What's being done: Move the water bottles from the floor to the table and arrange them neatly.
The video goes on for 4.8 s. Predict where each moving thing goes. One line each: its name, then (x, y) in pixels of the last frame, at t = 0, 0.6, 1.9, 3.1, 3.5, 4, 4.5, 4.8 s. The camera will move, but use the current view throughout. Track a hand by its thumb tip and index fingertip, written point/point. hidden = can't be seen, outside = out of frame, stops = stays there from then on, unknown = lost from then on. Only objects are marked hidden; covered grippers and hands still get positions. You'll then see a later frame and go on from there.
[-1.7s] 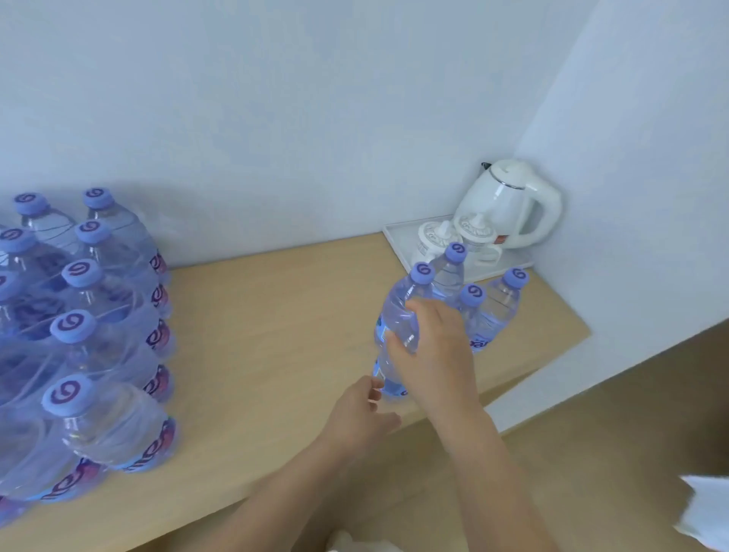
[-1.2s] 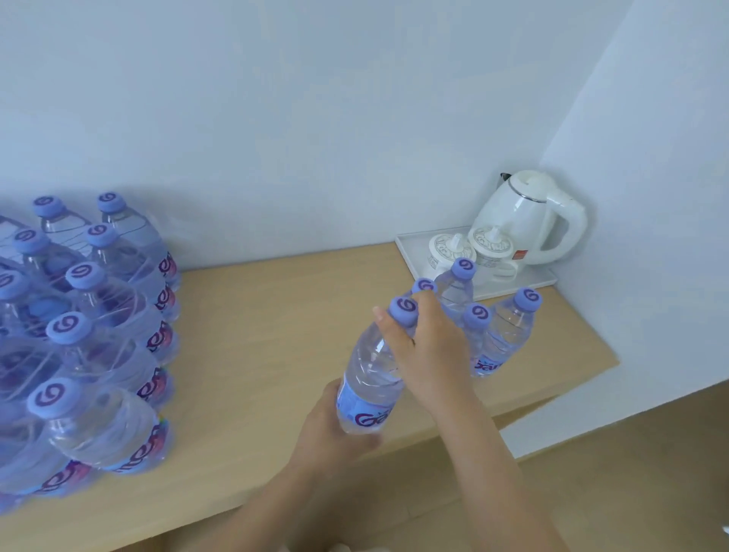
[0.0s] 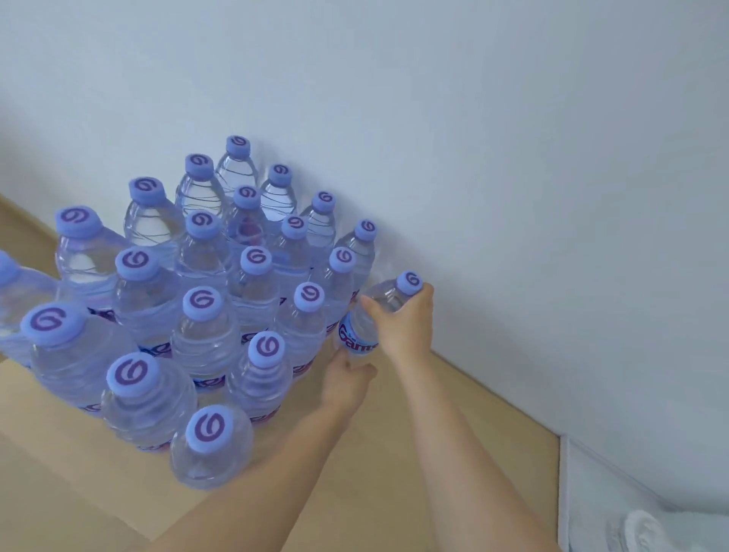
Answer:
clear water bottle with blue cap: (375, 315) (383, 290) (392, 282) stops
clear water bottle with blue cap: hidden hidden outside (396, 403) (370, 359) (363, 329) (368, 325) (372, 321)
left hand: (371, 369)/(365, 345) (375, 342)/(367, 326) outside/(487, 546) (375, 475)/(373, 422) (343, 440)/(333, 385) (349, 408)/(351, 384) (363, 390)/(357, 359) (378, 399)/(387, 377)
right hand: (360, 295)/(400, 290) (366, 275)/(407, 265) outside (382, 369)/(418, 361) (350, 356)/(384, 340) (342, 336)/(368, 313) (345, 332)/(373, 297) (375, 363)/(423, 323)

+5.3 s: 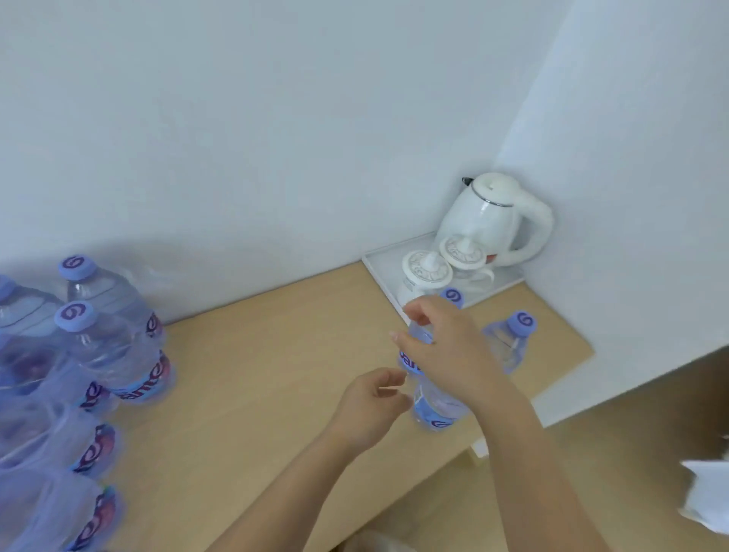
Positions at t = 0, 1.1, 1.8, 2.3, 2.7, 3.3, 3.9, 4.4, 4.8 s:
clear water bottle with blue cap: (439, 387) (333, 400) (184, 396) (138, 397) (136, 401) (122, 407) (120, 396) stops
clear water bottle with blue cap: (439, 316) (439, 316) (439, 316) (439, 316) (439, 316) (439, 316) (439, 316) (413, 342) (308, 353)
left hand: (406, 394)/(409, 373) (344, 491)/(351, 456) (218, 478)/(182, 449) (192, 456)/(172, 436) (199, 454)/(180, 434) (213, 436)/(198, 428) (402, 385)/(389, 355) (392, 412)/(348, 345) (335, 448)/(326, 417)
right hand: (391, 328)/(397, 308) (310, 316)/(318, 326) (92, 398)/(148, 338) (47, 427)/(114, 359) (56, 429)/(112, 367) (89, 424)/(128, 351) (441, 311)/(465, 286) (422, 298)/(436, 306) (278, 320)/(310, 298)

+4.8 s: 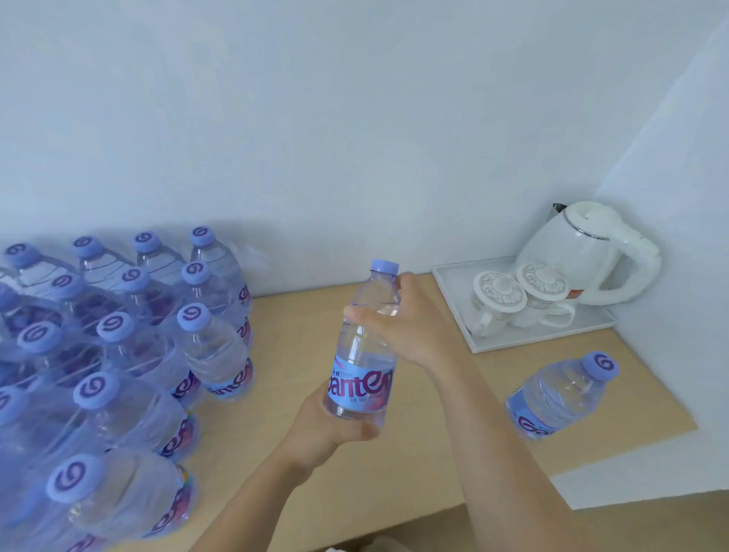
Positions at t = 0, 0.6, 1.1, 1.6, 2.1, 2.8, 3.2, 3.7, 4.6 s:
clear water bottle with blue cap: (366, 345) (232, 403) (213, 404) (203, 410) stops
clear water bottle with blue cap: (558, 396) (558, 396) (558, 396) (558, 396) (558, 396) (502, 401) (382, 413) (262, 455) (224, 459)
left hand: (376, 437)/(372, 408) (283, 465)/(245, 435) (258, 473)/(233, 445) (301, 443)/(285, 434) (500, 459)/(476, 412) (495, 492)/(455, 401) outside/(389, 517) outside/(251, 546) outside/(200, 495)
right hand: (346, 307)/(377, 294) (189, 415)/(216, 356) (179, 432)/(196, 381) (186, 438)/(225, 354) (481, 376)/(495, 365) (516, 393)/(551, 371) (383, 431)/(402, 385) (181, 524)/(231, 445) (161, 517)/(191, 449)

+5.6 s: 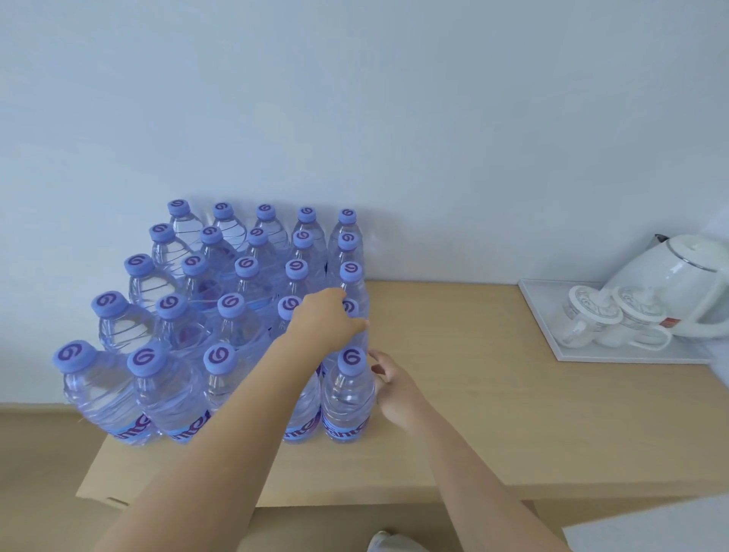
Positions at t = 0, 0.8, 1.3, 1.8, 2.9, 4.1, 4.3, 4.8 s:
left hand: (363, 315)/(345, 310) (370, 312)/(345, 300) (363, 275)/(341, 278) (363, 274)/(338, 275) (356, 245)/(340, 248) (354, 214)/(345, 210) (353, 218)/(341, 217) (355, 217)/(340, 218)
right hand: (363, 368)/(363, 347) (370, 364)/(362, 352) (362, 319)/(353, 301) (363, 319)/(357, 309) (362, 285)/(344, 291) (367, 259)/(352, 269) (363, 257)/(345, 260) (362, 257)/(345, 257)

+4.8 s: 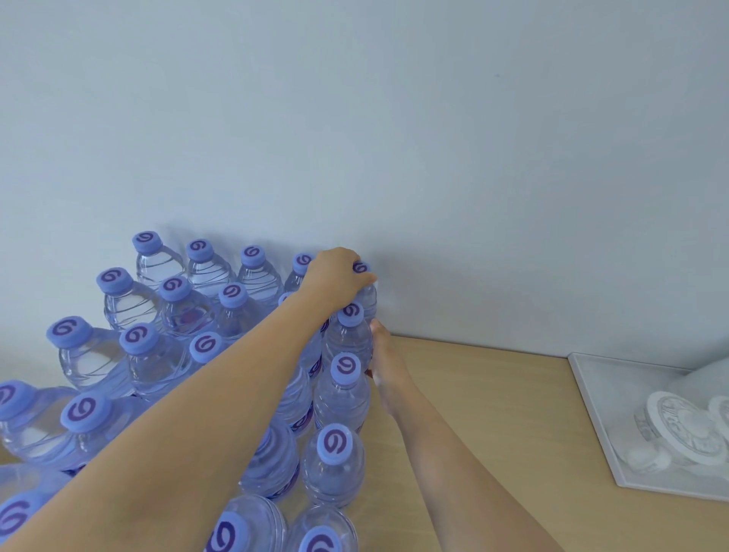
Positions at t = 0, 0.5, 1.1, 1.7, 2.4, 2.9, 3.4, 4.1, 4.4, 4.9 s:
left hand: (367, 271)/(345, 275) (370, 281)/(351, 280) (323, 404)/(315, 351) outside/(102, 537) outside outside outside outside/(186, 551) outside/(187, 543) outside/(185, 531)
right hand: (370, 320)/(350, 314) (377, 328)/(350, 325) (378, 436)/(360, 429) outside outside outside/(266, 546) outside/(288, 549) outside outside outside/(254, 545)

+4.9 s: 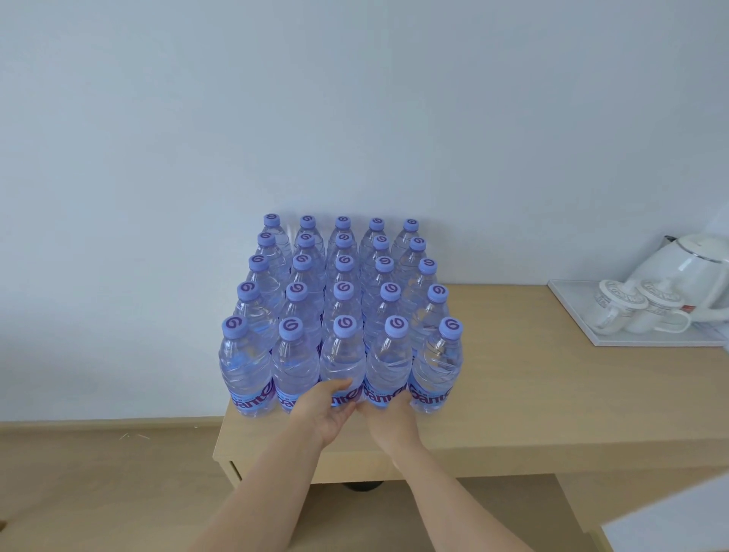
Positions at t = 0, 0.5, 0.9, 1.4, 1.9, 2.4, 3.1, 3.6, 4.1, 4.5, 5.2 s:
left hand: (356, 383)/(350, 372) (334, 415)/(312, 404) (260, 389)/(211, 371) (265, 378)/(237, 360) (263, 380)/(238, 358) (261, 377)/(236, 356) (257, 397)/(253, 373) (277, 401)/(241, 373) (292, 426)/(276, 413) (318, 389)/(300, 397) (311, 392)/(286, 421)
right hand: (355, 396)/(387, 386) (373, 402)/(396, 390) (359, 401)/(386, 384) (381, 417)/(399, 400) (374, 420)/(389, 401) (373, 421)/(390, 398) (324, 441)/(327, 412) (287, 440)/(306, 395) (275, 443)/(294, 401) (337, 419)/(343, 393) (325, 427)/(358, 382)

